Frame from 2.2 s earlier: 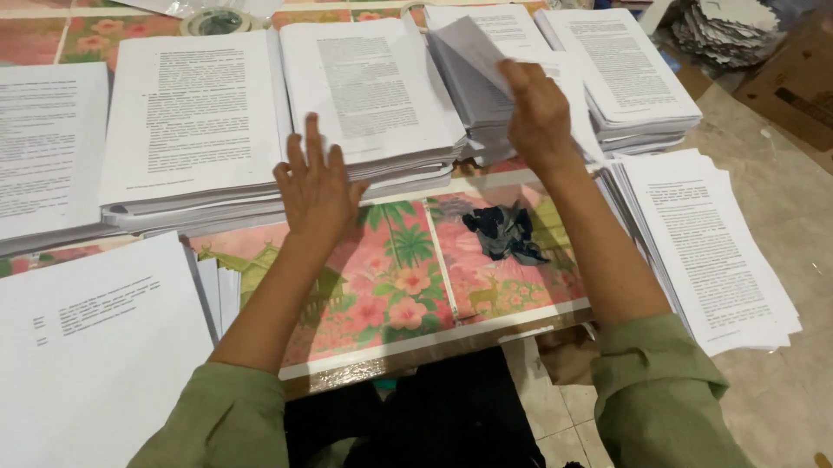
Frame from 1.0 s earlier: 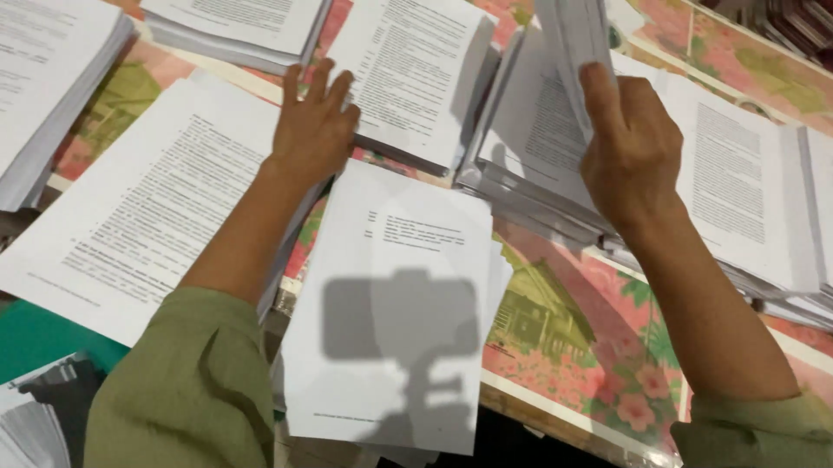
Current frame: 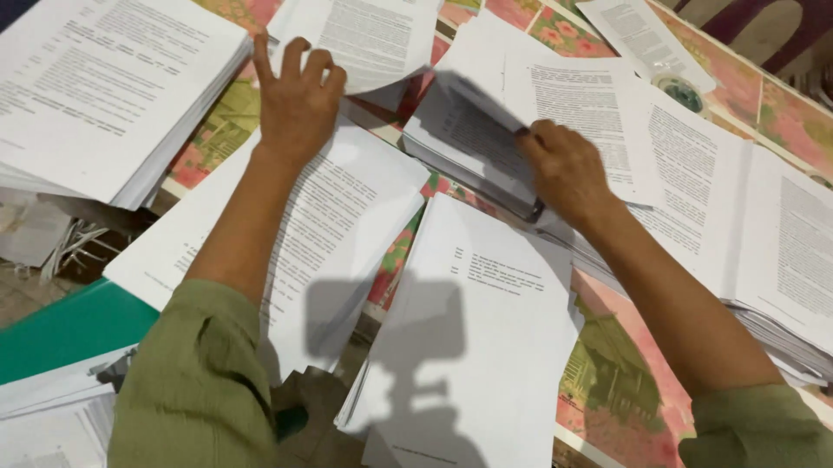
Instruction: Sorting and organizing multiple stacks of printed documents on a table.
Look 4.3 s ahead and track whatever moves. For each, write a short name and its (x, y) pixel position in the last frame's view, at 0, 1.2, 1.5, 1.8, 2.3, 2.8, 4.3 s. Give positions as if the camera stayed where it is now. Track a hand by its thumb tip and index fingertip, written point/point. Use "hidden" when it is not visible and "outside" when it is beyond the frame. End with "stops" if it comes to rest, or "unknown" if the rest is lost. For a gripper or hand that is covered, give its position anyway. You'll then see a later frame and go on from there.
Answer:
bundle of printed pages: (553, 124) (322, 184) (320, 189) (313, 230) (363, 346) (616, 354) (605, 436)
left hand: (317, 71)/(331, 81) (262, 246)/(257, 244) (246, 395)/(215, 337) (262, 362)/(249, 369) (413, 459)/(390, 407) outside (658, 411)/(546, 374)
right hand: (537, 145)/(523, 135) (322, 242)/(335, 243) (404, 220)/(396, 233) (359, 287)/(388, 292) (435, 354)/(446, 364) (712, 435)/(722, 453) (632, 451)/(652, 439)

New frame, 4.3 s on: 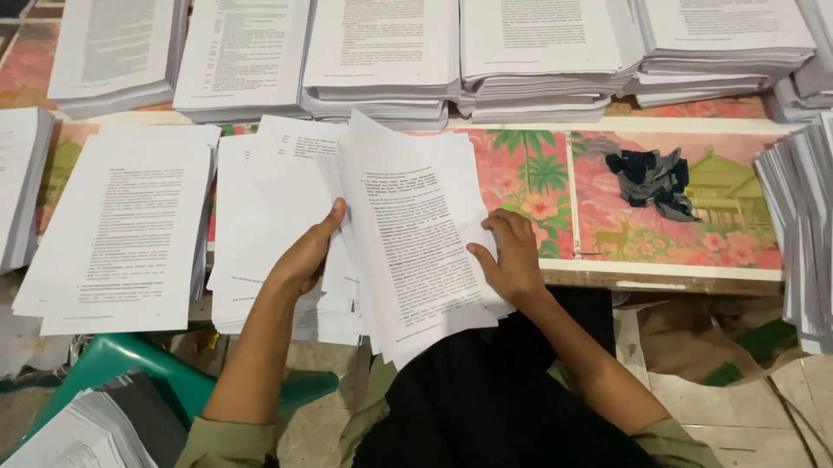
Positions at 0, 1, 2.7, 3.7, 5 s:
bundle of printed pages: (416, 241) (520, 166) outside (538, 201) (487, 202)
left hand: (360, 189)/(353, 221) (467, 181)/(445, 157) (635, 416)/(657, 405) (539, 211)/(514, 200) (713, 199)/(657, 177)
right hand: (471, 245)/(483, 227) (566, 178)/(578, 175) outside outside (716, 317)/(720, 293)

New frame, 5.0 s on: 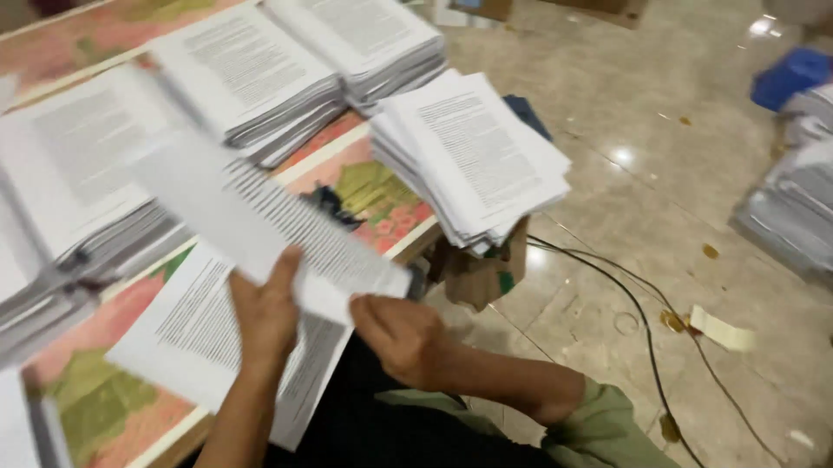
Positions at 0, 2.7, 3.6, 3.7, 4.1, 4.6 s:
bundle of printed pages: (208, 325) (208, 325) (208, 325) (251, 321) (222, 303) (219, 282)
loose printed sheet: (273, 227) (476, 162) (481, 145) stops
right hand: (360, 316)/(355, 295) (539, 136)/(536, 127) (383, 279)/(382, 255) (364, 280)/(364, 261) (317, 278)/(306, 272) (319, 258)/(328, 258)

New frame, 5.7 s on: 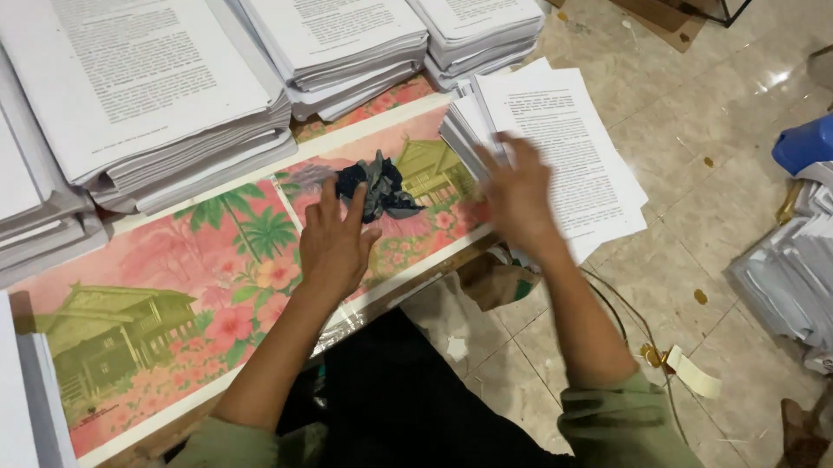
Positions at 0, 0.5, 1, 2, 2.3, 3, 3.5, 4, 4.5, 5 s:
bundle of printed pages: hidden hidden outside (113, 89) outside outside outside hidden outside outside
left hand: (374, 231)/(358, 191) (372, 222)/(355, 193) (361, 221)/(354, 196) outside outside outside outside outside outside outside
right hand: (490, 179)/(504, 140) (453, 61)/(454, 7) (349, 23)/(351, 23) (125, 140)/(136, 149) outside outside outside outside outside outside

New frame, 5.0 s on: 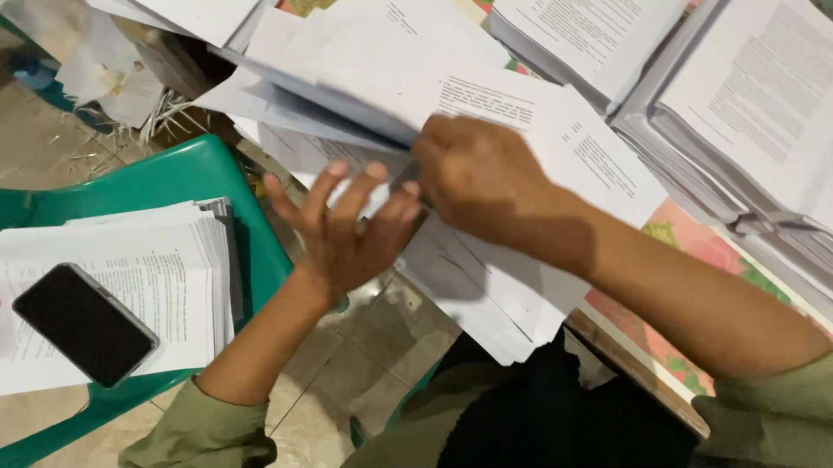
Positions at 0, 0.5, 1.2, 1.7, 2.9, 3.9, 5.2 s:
bundle of printed pages: (404, 91) outside (649, 313) (789, 370) outside outside outside
left hand: (412, 211)/(405, 191) (549, 388)/(539, 334) (568, 245)/(522, 258) (721, 417)/(681, 414) outside (718, 410)/(730, 390) (817, 431)/(827, 394)
right hand: (421, 160)/(438, 170) (828, 211)/outside (685, 328)/(718, 322) (737, 355)/(792, 330) outside outside outside

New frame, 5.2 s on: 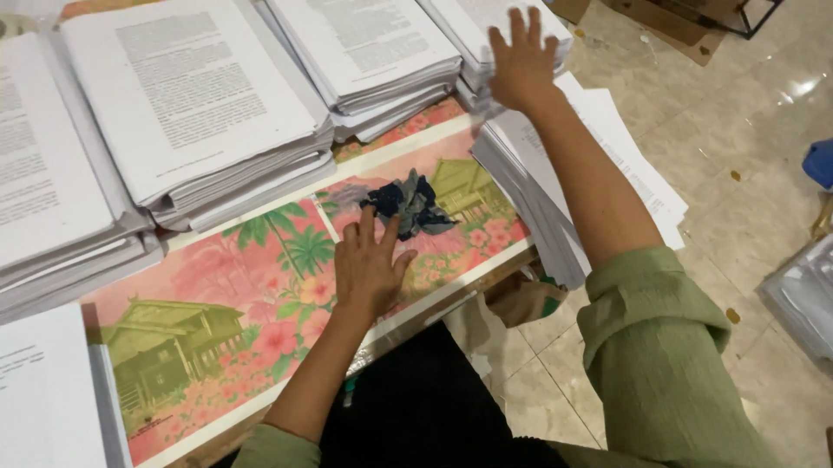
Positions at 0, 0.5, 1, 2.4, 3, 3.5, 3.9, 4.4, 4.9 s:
bundle of printed pages: hidden hidden (462, 5) outside outside (10, 174) (3, 160) (13, 164) outside
left hand: (413, 249)/(394, 216) (409, 243)/(390, 212) (406, 250)/(390, 219) outside outside outside outside outside outside
right hand: (495, 80)/(494, 28) (464, 82)/(489, 10) (448, 12)/outside (19, 278)/(20, 274) (27, 289)/outside (73, 286)/(71, 259) (85, 234)/(106, 226) (63, 192)/outside (29, 259)/(14, 235)

